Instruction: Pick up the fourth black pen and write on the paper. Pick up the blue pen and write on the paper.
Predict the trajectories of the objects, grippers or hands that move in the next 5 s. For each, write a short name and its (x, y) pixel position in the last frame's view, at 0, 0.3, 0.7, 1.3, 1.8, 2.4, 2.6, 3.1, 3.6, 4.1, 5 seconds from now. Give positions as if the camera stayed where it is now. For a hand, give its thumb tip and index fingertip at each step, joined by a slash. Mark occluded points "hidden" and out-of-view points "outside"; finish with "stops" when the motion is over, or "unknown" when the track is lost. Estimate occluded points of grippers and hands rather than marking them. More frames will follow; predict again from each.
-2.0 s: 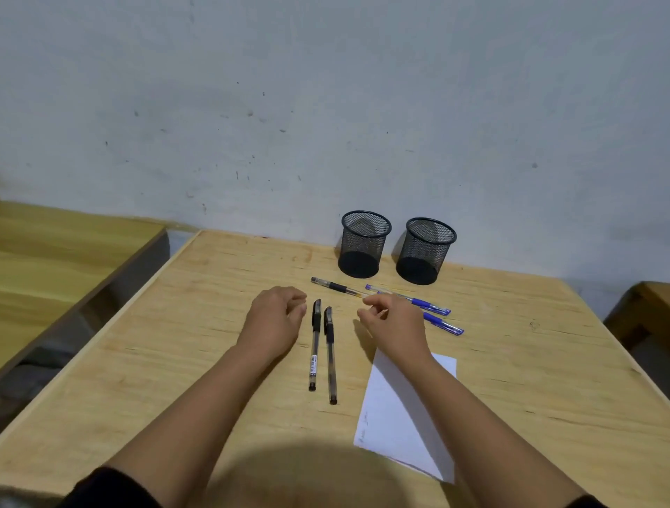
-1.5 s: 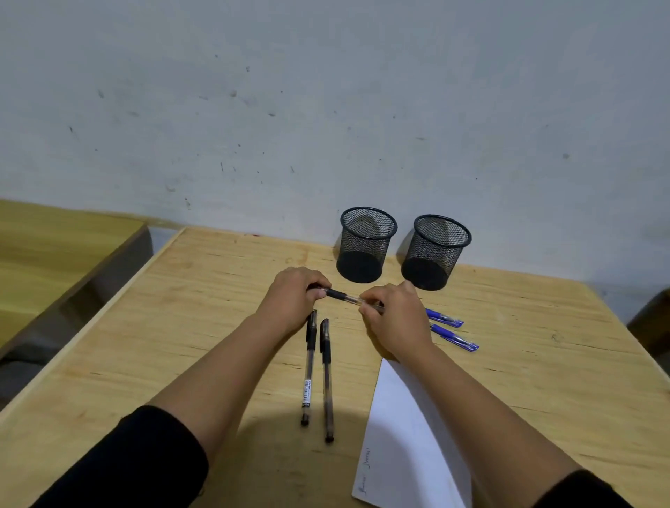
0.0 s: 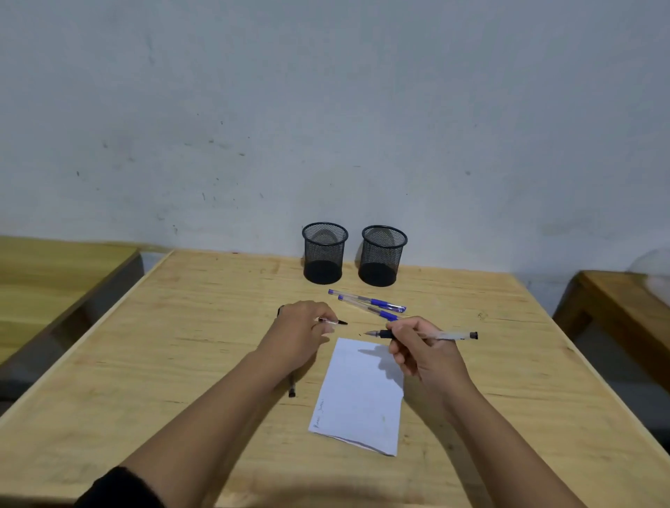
black pen with clear barrel: (422, 335) (385, 345) (356, 346) (356, 351) (357, 350) (358, 348) (359, 347) (410, 325) (409, 310) (398, 303) (318, 340)
black pen cap: (332, 320) (331, 321) (331, 321) (331, 321) (331, 321) (331, 321) (331, 321) (331, 321) (342, 315) (349, 308) (306, 292)
left hand: (329, 322)/(336, 318) (327, 412)/(328, 405) (328, 418)/(325, 408) (328, 417)/(324, 406) (327, 418)/(324, 407) (328, 416)/(325, 406) (327, 417)/(324, 405) (326, 333)/(330, 321) (339, 312)/(341, 309) (347, 305)/(355, 303) (310, 287)/(321, 275)
right hand: (392, 327)/(384, 332) (360, 352)/(354, 362) (337, 366)/(332, 375) (336, 371)/(331, 380) (338, 370)/(332, 378) (338, 368)/(334, 376) (337, 367)/(333, 375) (382, 318)/(370, 317) (386, 305)/(381, 309) (371, 301)/(371, 306) (319, 355)/(320, 339)

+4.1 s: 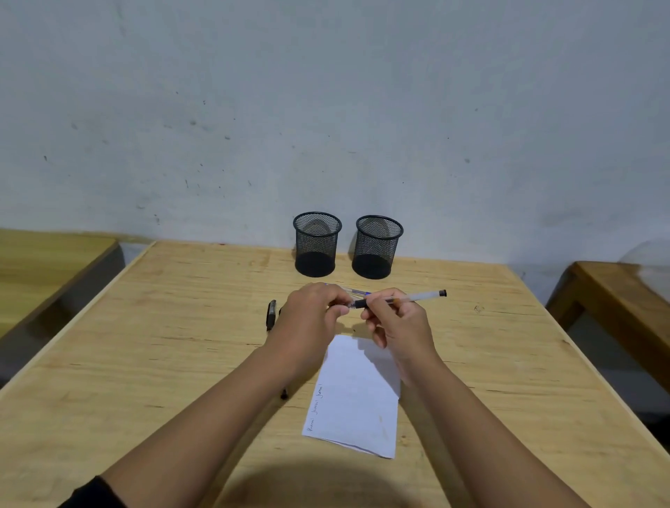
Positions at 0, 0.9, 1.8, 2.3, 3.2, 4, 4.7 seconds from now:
black pen with clear barrel: (396, 300) (302, 368) (272, 350) (293, 379) stops
blue pen: (365, 311) (365, 311) (365, 311) (365, 311) (385, 295) (399, 298) (424, 313)
black pen cap: (343, 305) (299, 288) (294, 310) stops
blue pen cap: (404, 320) (404, 320) (404, 320) (404, 320) (412, 302) (345, 271) (360, 290)
left hand: (342, 301)/(350, 300) (302, 284)/(315, 271) (246, 336)/(245, 325) (287, 301)/(287, 290) (365, 294)/(370, 292) (354, 276)/(353, 270) (362, 288)/(370, 288)
right hand: (367, 298)/(367, 303) (313, 356)/(314, 340) (300, 347)/(292, 357) (346, 315)/(342, 307) (400, 303)/(398, 297) (403, 292)/(393, 289) (392, 292)/(391, 300)

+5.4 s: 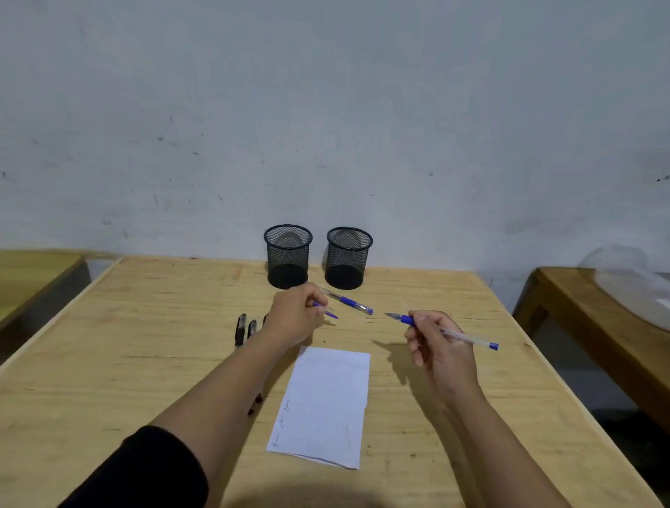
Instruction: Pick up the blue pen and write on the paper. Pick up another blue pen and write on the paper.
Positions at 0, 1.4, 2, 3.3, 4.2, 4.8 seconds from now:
blue pen: (442, 331) (320, 348) (322, 351) (327, 345) (409, 327) (408, 319)
blue pen cap: (326, 311) (339, 327) (339, 327) (339, 327) (339, 327) (349, 317)
left hand: (322, 307)/(326, 303) (293, 436)/(291, 411) (292, 430)/(291, 408) (291, 432)/(290, 408) (332, 329)/(332, 312) (344, 317)/(346, 312)
right hand: (416, 317)/(407, 318) (300, 365)/(297, 376) (299, 371)/(297, 384) (302, 365)/(299, 377) (379, 322)/(370, 328) (385, 317)/(382, 320)

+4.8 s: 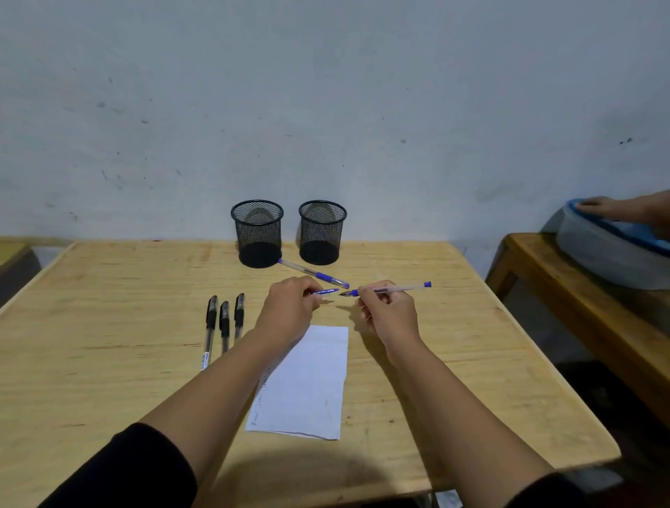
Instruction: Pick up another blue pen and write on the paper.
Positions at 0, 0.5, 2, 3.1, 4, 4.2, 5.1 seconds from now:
blue pen: (385, 290) (388, 280) (369, 342) (364, 350) stops
blue pen: (314, 273) (314, 273) (314, 273) (317, 274) (297, 238) (302, 259) (366, 303)
blue pen cap: (326, 292) (335, 282) (359, 308) (354, 308) stops
blue pen cap: (341, 283) (341, 283) (341, 283) (340, 281) (272, 265) (247, 259) (277, 308)
left hand: (321, 292)/(323, 288) (324, 284)/(331, 281) (330, 330)/(328, 317) (308, 268)/(310, 265) (296, 228)/(300, 223) (256, 255)/(258, 251) (277, 306)/(280, 304)
right hand: (362, 290)/(358, 293) (363, 278)/(360, 282) (376, 349)/(371, 363) (339, 279)/(340, 275) (300, 249)/(303, 255) (318, 259)/(316, 257) (338, 293)/(327, 298)

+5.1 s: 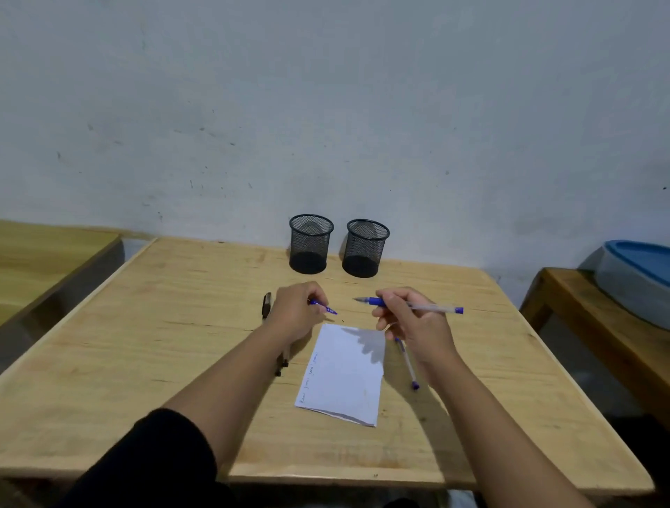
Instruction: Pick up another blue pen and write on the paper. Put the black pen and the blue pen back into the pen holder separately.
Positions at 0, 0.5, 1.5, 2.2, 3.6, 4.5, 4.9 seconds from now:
blue pen: (409, 306) (412, 321) (344, 308) (346, 307) (392, 311) (390, 304) (396, 296)
blue pen cap: (323, 307) (334, 317) (326, 311) (326, 311) (326, 311) (344, 306) (350, 299)
left hand: (324, 306)/(327, 304) (328, 304)/(333, 304) (327, 377)/(323, 360) (327, 377)/(323, 360) (332, 333)/(333, 322) (335, 296)/(340, 298) (342, 293)/(351, 295)
right hand: (384, 295)/(374, 299) (378, 317)/(373, 316) (324, 330)/(321, 336) (324, 326)/(321, 332) (370, 301)/(357, 299) (369, 302)/(364, 302) (367, 291)/(363, 297)

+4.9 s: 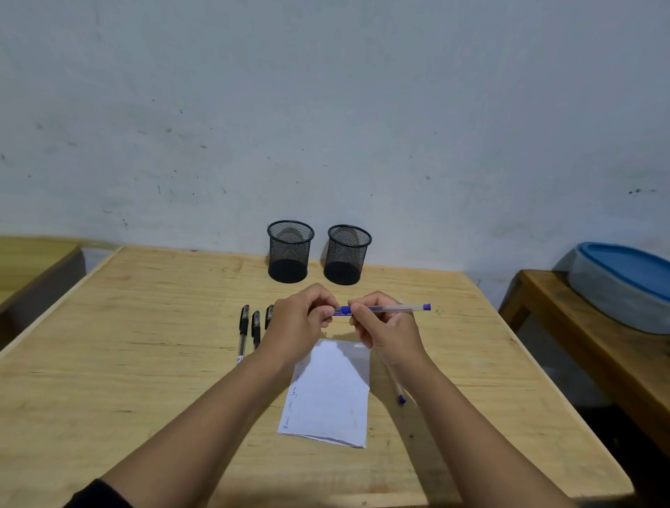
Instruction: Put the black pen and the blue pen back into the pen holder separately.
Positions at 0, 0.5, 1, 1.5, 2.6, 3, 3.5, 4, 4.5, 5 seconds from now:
black pen with barcode label: (242, 340) (242, 340) (242, 340) (242, 340) (242, 340) (269, 309) (280, 298) (293, 285) (288, 276) (281, 191)
black pen with dark barrel: (255, 332) (255, 332) (255, 332) (255, 332) (255, 332) (273, 322) (283, 306) (294, 287) (288, 281) (282, 207)
black pen with clear barrel: (269, 316) (269, 316) (269, 316) (269, 316) (269, 316) (278, 318) (285, 315) (299, 285) (292, 280) (287, 212)
blue pen: (396, 384) (396, 384) (396, 384) (396, 384) (396, 384) (380, 333) (373, 328) (378, 327) (366, 306) (348, 207)
blue pen: (382, 309) (345, 309) (407, 361) (408, 364) (393, 344) (386, 336) (379, 333) (383, 330) (368, 309) (353, 230)
blue pen cap: (335, 313) (309, 294) (390, 322) (394, 336) (387, 331) hidden hidden hidden hidden hidden
left hand: (326, 306)/(336, 309) (298, 284)/(311, 283) (368, 334)/(366, 316) (360, 365)/(354, 345) (278, 324)/(260, 310) (283, 325)/(272, 301) (279, 318)/(289, 290) (294, 295)/(290, 263) (287, 290)/(283, 260) (280, 213)/(274, 187)
right hand: (352, 305)/(348, 311) (356, 318)/(354, 306) (413, 376)/(409, 358) (416, 370)/(406, 361) (385, 338)/(395, 319) (381, 335)/(392, 316) (377, 334)/(378, 328) (381, 331)/(373, 319) (366, 313)/(362, 299) (351, 239)/(346, 226)

